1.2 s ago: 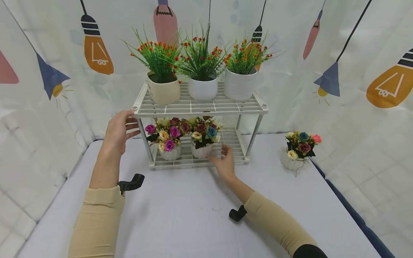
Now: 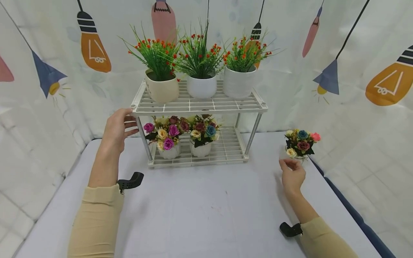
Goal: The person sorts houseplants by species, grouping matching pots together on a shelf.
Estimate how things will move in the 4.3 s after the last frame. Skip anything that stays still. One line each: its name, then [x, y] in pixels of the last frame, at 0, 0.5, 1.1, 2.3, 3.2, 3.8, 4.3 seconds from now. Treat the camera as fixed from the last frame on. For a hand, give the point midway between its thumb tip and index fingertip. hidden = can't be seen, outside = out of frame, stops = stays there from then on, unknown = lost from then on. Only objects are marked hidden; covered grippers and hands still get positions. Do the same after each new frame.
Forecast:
white pot of mixed roses with a coral pink bloom: [298, 148] [298, 148] [299, 148] [290, 147] [261, 150] [239, 144] [231, 136]
right hand: [278, 161] [297, 157] [292, 154] [286, 154] [254, 157] [233, 151] [225, 143]

